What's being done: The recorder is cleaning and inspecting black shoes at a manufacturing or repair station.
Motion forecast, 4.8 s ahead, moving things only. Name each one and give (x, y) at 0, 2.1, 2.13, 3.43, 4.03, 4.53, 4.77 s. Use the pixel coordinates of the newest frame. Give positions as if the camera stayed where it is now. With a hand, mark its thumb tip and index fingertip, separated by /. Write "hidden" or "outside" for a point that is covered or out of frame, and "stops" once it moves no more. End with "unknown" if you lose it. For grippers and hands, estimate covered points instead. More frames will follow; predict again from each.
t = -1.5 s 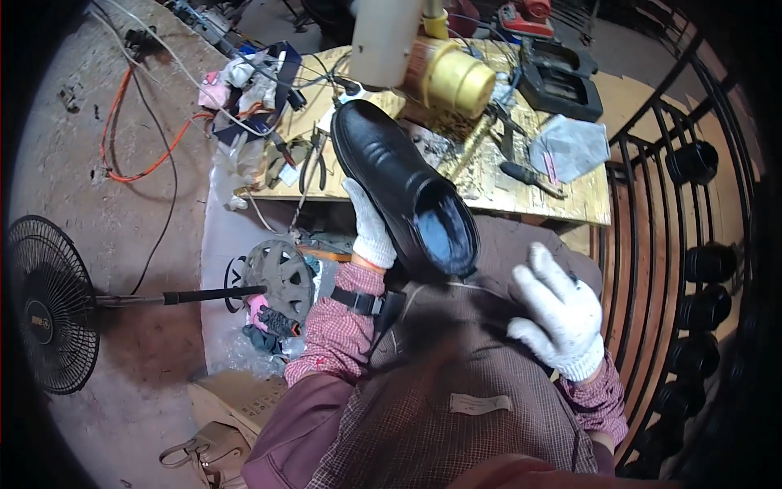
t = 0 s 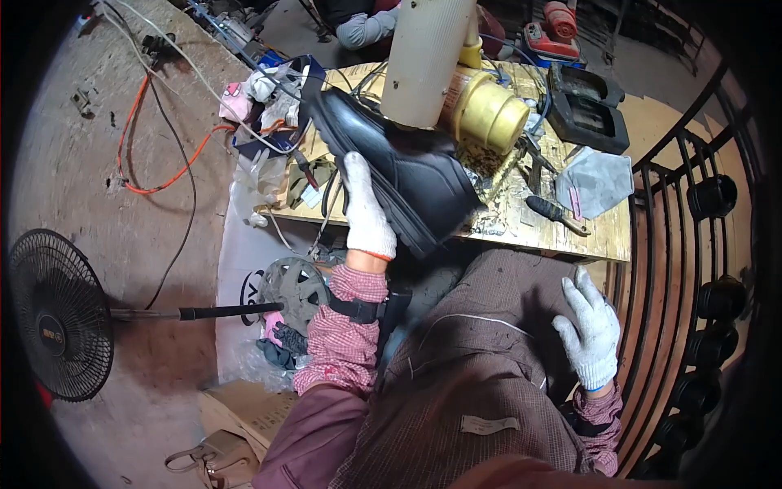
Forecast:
black leather shoe: (393, 169) (497, 283) (511, 282) (721, 242) stops
black leather shoe: (711, 196) (711, 196) (711, 196) (569, 267) (406, 177) (397, 169) (377, 155)
left hand: (348, 157)/(367, 149) (449, 274)/(483, 253) (471, 289)/(498, 261) (475, 262)/(528, 252) (339, 172)/(374, 153) (351, 159)/(385, 148) (334, 139)/(352, 130)
right hand: (558, 320)/(571, 281) (513, 383)/(522, 338) (524, 391)/(539, 349) (575, 372)/(601, 335) (553, 352)/(573, 315) (558, 320)/(572, 281) (561, 298)/(572, 259)

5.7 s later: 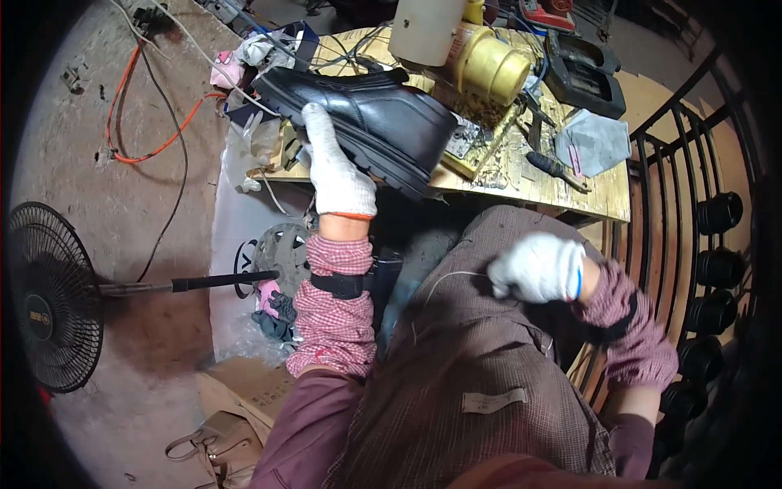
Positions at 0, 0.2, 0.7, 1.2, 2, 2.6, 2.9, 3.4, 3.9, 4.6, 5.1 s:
black leather shoe: (360, 126) (355, 122) (359, 91) (377, 162) (692, 160) (708, 170) stops
black leather shoe: hidden hidden hidden hidden hidden hidden (609, 215) (407, 142) (408, 121) (370, 90) (364, 128)
left hand: (309, 111)/(321, 110) (301, 111)/(323, 102) (314, 72)/(317, 80) (330, 149)/(338, 140) (537, 198)/(543, 204) (524, 217)/(539, 210) (486, 210)/(533, 213) (343, 142)/(388, 126) (356, 114)/(389, 108) (338, 68)/(327, 86) (316, 119)/(341, 109)
right hand: (508, 278)/(501, 275) (546, 294)/(544, 288) (560, 272)/(557, 241) (485, 286)/(477, 278) (685, 181)/(695, 178) unknown

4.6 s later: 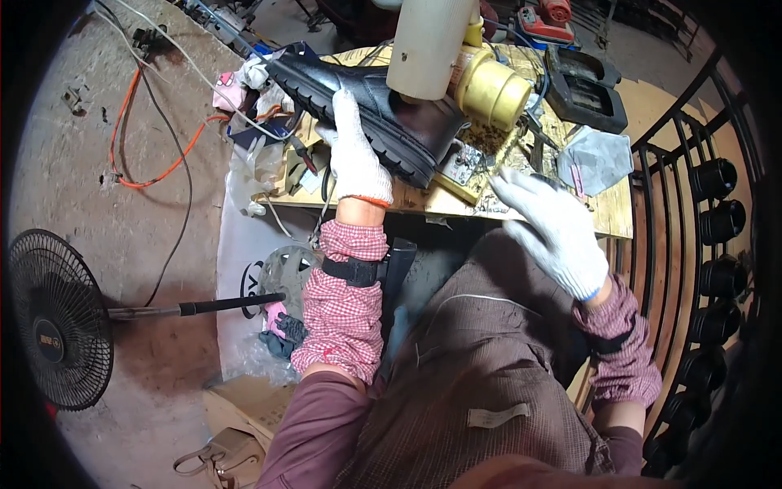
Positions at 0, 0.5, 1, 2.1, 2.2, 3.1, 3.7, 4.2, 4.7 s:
black leather shoe: (373, 116) (367, 156) (402, 176) (468, 323) (465, 325) (450, 300) (670, 246) hidden hidden
small brush with black bristles: (556, 191) (556, 191) (556, 191) (496, 349) (510, 299) (572, 167) (584, 184) (596, 201) hidden
left hand: (340, 96)/(330, 110) (320, 148)/(345, 135) (405, 166)/(427, 146) (443, 265)/(480, 272) (439, 268)/(475, 273) (416, 273)/(441, 260) (571, 187)/(596, 181) (549, 240)/(564, 234) (489, 235)/(552, 235)
right hand: (513, 225)/(503, 182) (528, 287)/(526, 283) (586, 201)/(578, 169) (526, 312)/(548, 296) (531, 300)/(553, 287) (578, 178)/(590, 175) (659, 355)/(691, 321) unknown

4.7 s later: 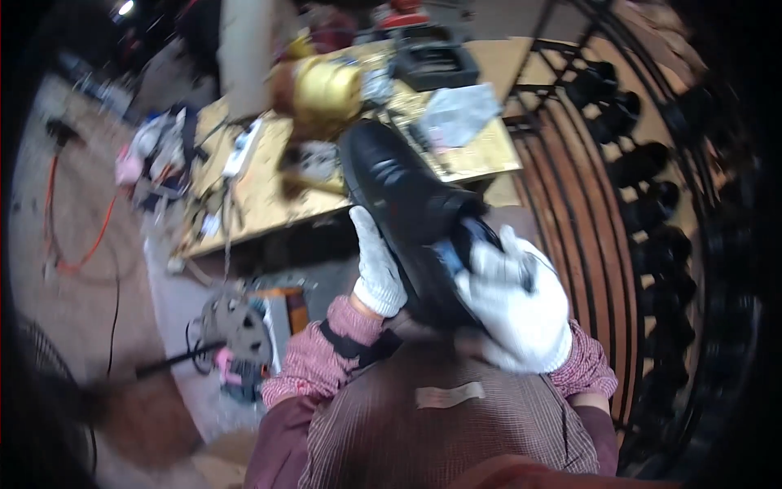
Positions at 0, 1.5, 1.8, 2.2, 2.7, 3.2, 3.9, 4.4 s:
black leather shoe: (418, 226) (266, 184) (280, 219) (368, 293) (343, 282) (236, 173) (234, 167) (243, 195)
small brush with black bristles: hidden (437, 120) (478, 187) (389, 208) (425, 151) (392, 160) stops
left hand: (351, 212)/(420, 194) (226, 203)/(259, 166) (256, 216)/(279, 190) (341, 245)/(386, 241) (306, 258)/(350, 248) (219, 169)/(207, 194) (229, 173)/(220, 200) (206, 208)/(234, 184)
right hand: (474, 337)/(469, 285) (457, 139)/(457, 113) (495, 202)/(489, 202) (417, 233)/(419, 214) (433, 163)/(442, 154) (429, 177)/(424, 152) (308, 206)/(278, 199) (456, 153)/(444, 116)

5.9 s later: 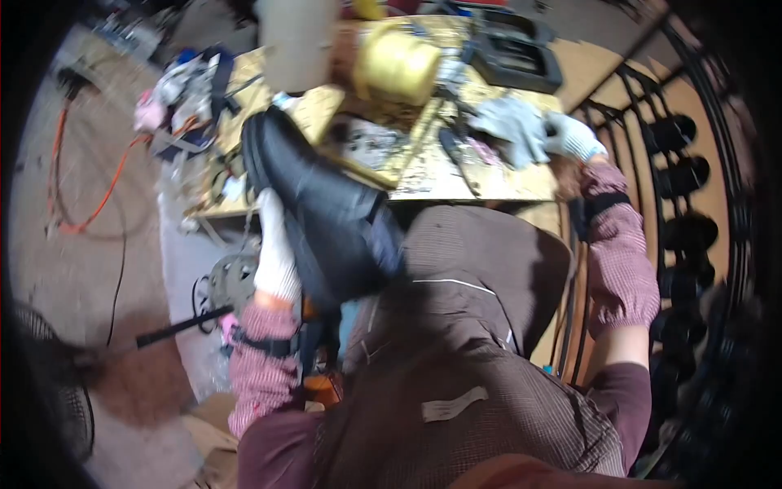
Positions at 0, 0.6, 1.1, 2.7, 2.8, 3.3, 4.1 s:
black leather shoe: (320, 208) (387, 296) (386, 292) (399, 298) (402, 296) (405, 296) (384, 285)
small brush with black bristles: (457, 159) (455, 155) (529, 58) (435, 278) (430, 264) (432, 269) (446, 272)
left hand: (270, 194)/(318, 184) (372, 253)/(404, 264) (373, 256)/(403, 269) (380, 247)/(411, 263) (381, 248)/(408, 263) (381, 246)/(410, 261) (356, 247)/(397, 258)
right hand: (544, 140)/(544, 128) (476, 170)/(477, 133) (543, 73)/(546, 66) (462, 286)/(460, 267) (460, 280)/(460, 268) (459, 284)/(459, 270) (457, 261)/(467, 257)

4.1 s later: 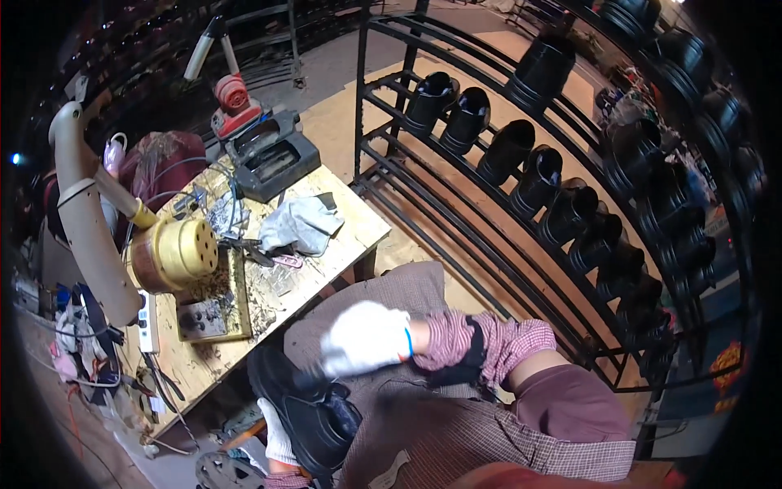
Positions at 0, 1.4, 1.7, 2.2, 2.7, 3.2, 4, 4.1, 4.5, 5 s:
black leather shoe: (305, 410) (618, 162) (596, 111) hidden hidden hidden hidden hidden hidden hidden
black leather shoe: hidden (682, 177) (682, 177) (466, 326) (180, 373) (155, 357) (137, 356) (145, 364) (149, 388) (190, 368)
small brush with black bristles: (315, 373) (273, 260) stops
left hand: (260, 397)/(299, 383) (306, 345)/(335, 311) (273, 361)/(305, 324) (289, 404)/(308, 338) (160, 394)/(172, 350) (135, 369)/(154, 338) (113, 349)/(126, 360) (127, 360)/(138, 360) (128, 396)/(138, 373) (188, 376)/(198, 339)
right hand: (317, 359)/(328, 349) (597, 214)/(621, 204) (621, 104)/(631, 86) (468, 411)/(482, 368) (363, 377)/(340, 343) (369, 349)/(345, 322) (248, 343)/(205, 330) (218, 360)/(177, 357) (366, 373)/(358, 376) (311, 272)/(294, 246)

